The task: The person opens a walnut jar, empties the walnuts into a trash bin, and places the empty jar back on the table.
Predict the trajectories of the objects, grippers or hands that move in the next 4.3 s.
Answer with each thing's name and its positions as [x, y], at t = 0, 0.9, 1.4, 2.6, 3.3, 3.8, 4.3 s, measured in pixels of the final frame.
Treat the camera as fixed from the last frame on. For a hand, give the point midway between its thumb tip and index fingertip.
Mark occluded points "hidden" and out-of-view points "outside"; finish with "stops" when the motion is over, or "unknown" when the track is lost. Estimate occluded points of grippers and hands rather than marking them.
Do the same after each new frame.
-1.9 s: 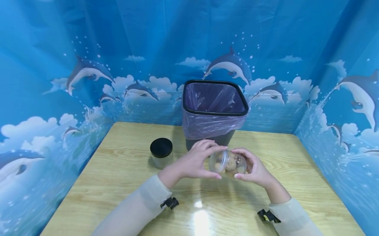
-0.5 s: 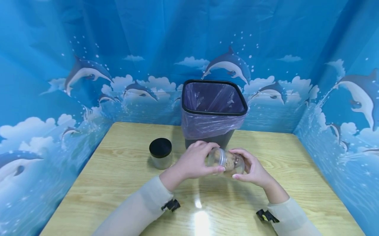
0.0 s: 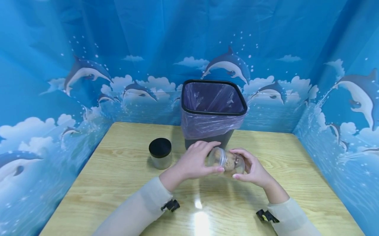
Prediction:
left hand: [222, 156] [222, 163] [222, 160] [221, 158] [222, 164] [220, 161] [219, 159]

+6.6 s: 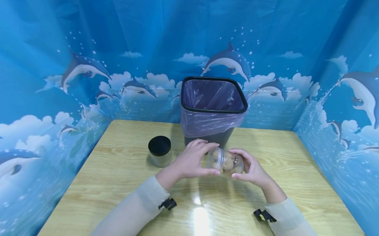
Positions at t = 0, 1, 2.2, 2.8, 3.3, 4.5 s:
clear plastic jar of walnuts: [229, 162] [232, 162] [237, 159] stops
clear round jar lid: [215, 159] [216, 157] [221, 155] [213, 156] [202, 162] [195, 173]
left hand: [219, 158] [221, 157] [225, 156] [215, 157] [204, 162] [196, 172]
right hand: [230, 163] [233, 162] [238, 155] [242, 155] stops

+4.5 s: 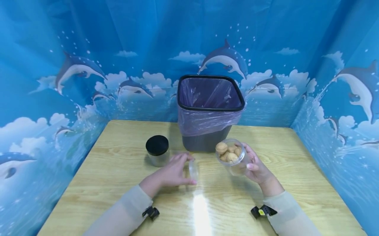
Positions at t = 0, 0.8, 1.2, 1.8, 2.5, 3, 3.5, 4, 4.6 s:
clear round jar lid: [193, 172] [189, 176] [190, 178] stops
left hand: [194, 171] [189, 174] [188, 175] [187, 178] [185, 178] [187, 174] [192, 161] [192, 145] [191, 115]

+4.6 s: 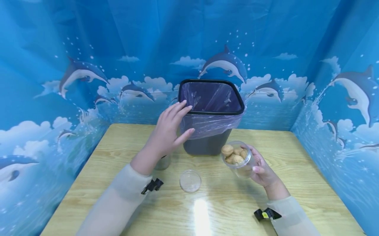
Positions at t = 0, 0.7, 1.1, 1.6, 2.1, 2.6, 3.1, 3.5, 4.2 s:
clear plastic jar of walnuts: [239, 159] [239, 158] [243, 155] [254, 141] [261, 125] [261, 111] [259, 101] [257, 98] [255, 96]
left hand: [192, 118] [197, 108] unknown
right hand: [247, 156] [246, 155] [249, 151] [261, 139] [269, 123] [268, 108] [265, 98] [262, 95] [258, 92]

